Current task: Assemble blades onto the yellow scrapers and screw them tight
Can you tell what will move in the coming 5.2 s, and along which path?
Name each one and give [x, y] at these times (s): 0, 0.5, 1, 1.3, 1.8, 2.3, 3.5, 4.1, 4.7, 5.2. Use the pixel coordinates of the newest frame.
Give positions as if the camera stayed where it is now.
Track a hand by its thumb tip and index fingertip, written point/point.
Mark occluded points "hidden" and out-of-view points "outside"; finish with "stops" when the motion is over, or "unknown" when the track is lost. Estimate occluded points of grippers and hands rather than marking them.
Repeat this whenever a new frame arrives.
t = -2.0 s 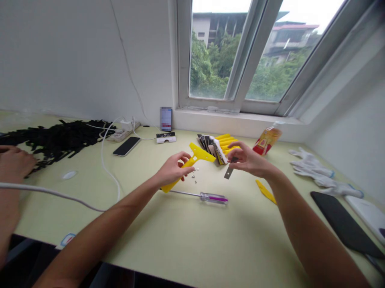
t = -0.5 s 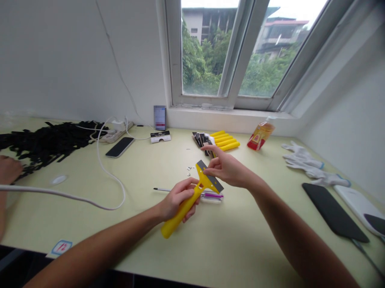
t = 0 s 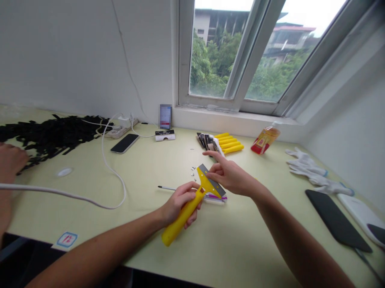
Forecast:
yellow scraper handle: [191, 208] [188, 200] [184, 190] [184, 189] [183, 189] [183, 189] [182, 189] [186, 191] [188, 194] [192, 182]
gray metal blade: [213, 180] [210, 175] [210, 175] [210, 175] [210, 175] [210, 175] [230, 187] [248, 239] [267, 247] [213, 147]
left hand: [198, 194]/[201, 193] [195, 186]/[197, 185] [190, 177]/[190, 176] [189, 178]/[189, 176] [189, 178]/[190, 177] [188, 178]/[190, 177] [187, 177]/[189, 175] [191, 180]/[192, 178] [196, 183]/[196, 181] [197, 171]/[197, 169]
right hand: [208, 175]/[202, 156] [215, 172]/[208, 159] [211, 175]/[208, 171] [213, 178]/[210, 173] [214, 179]/[212, 174] [214, 179]/[212, 174] [243, 197]/[226, 188] outside/[251, 251] [278, 250]/[278, 236] [223, 143]/[224, 141]

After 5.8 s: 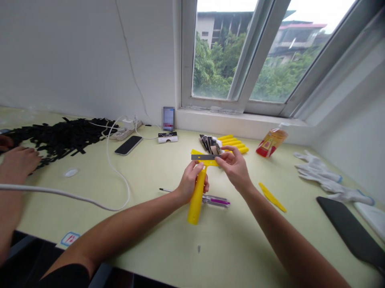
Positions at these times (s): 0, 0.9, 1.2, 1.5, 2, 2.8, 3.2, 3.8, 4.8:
yellow scraper handle: [199, 186] [194, 195] [194, 196] [193, 196] [189, 190] [190, 190] [190, 191] [191, 193] [181, 171]
gray metal blade: [204, 158] [211, 169] [210, 169] [210, 170] [202, 162] [203, 164] [204, 165] [206, 168] [185, 145]
yellow plastic clamp plate: [272, 198] hidden hidden hidden [272, 198] [240, 158] [231, 160] [203, 165] [184, 149]
left hand: [204, 163]/[203, 167] [212, 167]/[209, 178] [213, 167]/[209, 178] [212, 167]/[208, 179] [204, 159]/[201, 169] [204, 159]/[202, 169] [205, 162]/[203, 171] [198, 157]/[203, 170] [189, 143]/[186, 151]
right hand: [215, 159]/[221, 150] [216, 170]/[211, 158] [213, 170]/[209, 157] [213, 169]/[208, 157] [265, 191]/[263, 182] [245, 152]/[243, 156] [238, 155]/[234, 159] [213, 169]/[212, 168] [214, 218]/[206, 216]

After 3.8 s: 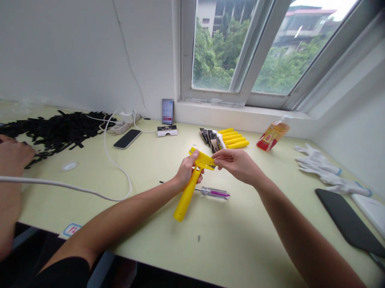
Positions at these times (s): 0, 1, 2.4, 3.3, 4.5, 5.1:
yellow scraper handle: [191, 185] [180, 164] [172, 144] [183, 163] [188, 168] [208, 153]
gray metal blade: [206, 161] [185, 137] [188, 121] [204, 143] [212, 155] [218, 153]
yellow plastic clamp plate: [203, 158] [184, 141] [184, 123] [202, 146] [208, 157] [214, 154]
left hand: [198, 149]/[203, 163] [189, 136]/[185, 144] [190, 118]/[187, 126] [209, 147]/[202, 153] [211, 160]/[207, 164] [212, 162]/[213, 140]
right hand: [213, 162]/[212, 161] [214, 209]/[206, 207] [200, 163]/[199, 164] [210, 146]/[208, 145] [203, 151]/[204, 137] [208, 145]/[212, 136]

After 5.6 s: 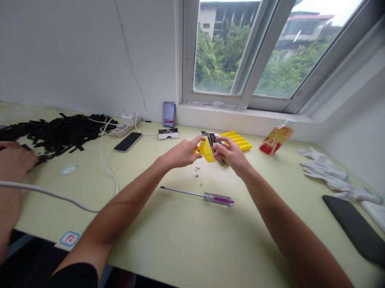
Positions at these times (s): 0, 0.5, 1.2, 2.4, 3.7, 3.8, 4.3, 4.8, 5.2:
yellow scraper handle: [202, 150] [190, 142] [193, 144] [204, 153] [196, 146] stops
gray metal blade: [211, 147] [198, 138] [200, 140] [212, 151] [202, 143] stops
yellow plastic clamp plate: [207, 150] [195, 141] [197, 142] [209, 152] [199, 145] [200, 145] [204, 143] [201, 144] [202, 145]
small metal screw: [201, 185] [201, 185] [201, 185] [201, 185] [204, 180] [207, 176] [220, 155] [237, 146] [229, 152]
small metal screw: [196, 176] [195, 175] [209, 153] [209, 155] hidden hidden hidden hidden hidden
left hand: [201, 156]/[206, 141] [191, 147]/[192, 137] [192, 148]/[197, 143] [204, 158]/[208, 154] [194, 150]/[197, 145] [195, 150]/[199, 145] [196, 148]/[202, 144] [196, 149]/[202, 148] [197, 151]/[202, 147]
right hand: [215, 146]/[215, 143] [197, 175]/[194, 174] [210, 156]/[209, 156] [208, 155]/[209, 144] [210, 180]/[208, 183] [212, 176]/[208, 178] [220, 156]/[219, 156] [234, 146]/[235, 147] [226, 154]/[226, 154]

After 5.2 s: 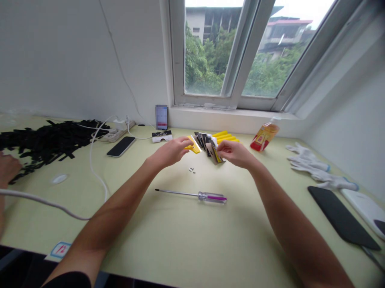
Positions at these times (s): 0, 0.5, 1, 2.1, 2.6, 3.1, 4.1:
yellow scraper handle: [190, 147] [189, 149] [191, 150] [187, 165] [186, 167] [185, 171] [169, 184]
gray metal blade: [196, 144] [196, 147] [201, 147] hidden hidden hidden [181, 155]
yellow plastic clamp plate: [193, 146] [193, 149] [198, 148] [203, 147] [204, 147] [204, 153] [180, 160]
small metal screw: [217, 151] [208, 160] [205, 154] [205, 148] [205, 148] [204, 152] [175, 158]
left hand: [189, 152]/[194, 148] [188, 152]/[195, 144] [193, 154]/[198, 145] [205, 152]/[201, 146] [206, 153]/[201, 148] [208, 163]/[201, 153] [181, 165]/[174, 160]
right hand: [217, 153]/[217, 154] [210, 161]/[210, 161] [205, 155]/[206, 154] [206, 149]/[205, 149] [205, 148]/[205, 149] [204, 151]/[207, 143] [218, 203]/[211, 197]

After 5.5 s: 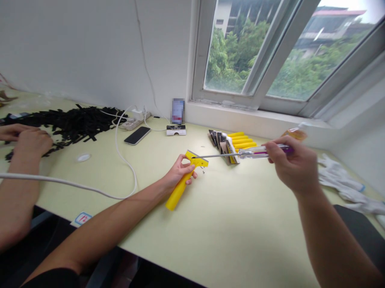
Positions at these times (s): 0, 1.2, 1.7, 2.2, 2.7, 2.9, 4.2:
gray metal blade: [198, 156] [197, 155] [198, 155] [196, 155] [193, 151] [193, 151] [186, 148]
yellow plastic clamp plate: [197, 160] [197, 160] [197, 159] [195, 159] [192, 155] [191, 155] [185, 152]
screwdriver with clear purple handle: [242, 154] [242, 163] [243, 164] [242, 165] [240, 161] [241, 158] [231, 157]
small metal screw: [192, 158] [192, 158] [194, 158] [192, 158] [189, 154] [188, 154] [183, 152]
left hand: [198, 165]/[190, 160] [199, 165]/[189, 160] [200, 166]/[190, 160] [199, 165]/[189, 159] [196, 162]/[186, 157] [196, 162]/[186, 157] [189, 157]/[180, 156]
right hand: [266, 144]/[268, 151] [259, 167]/[262, 158] [267, 166]/[268, 156] [265, 167]/[268, 147] [259, 166]/[260, 148] [260, 164]/[263, 146] [252, 156]/[251, 145]

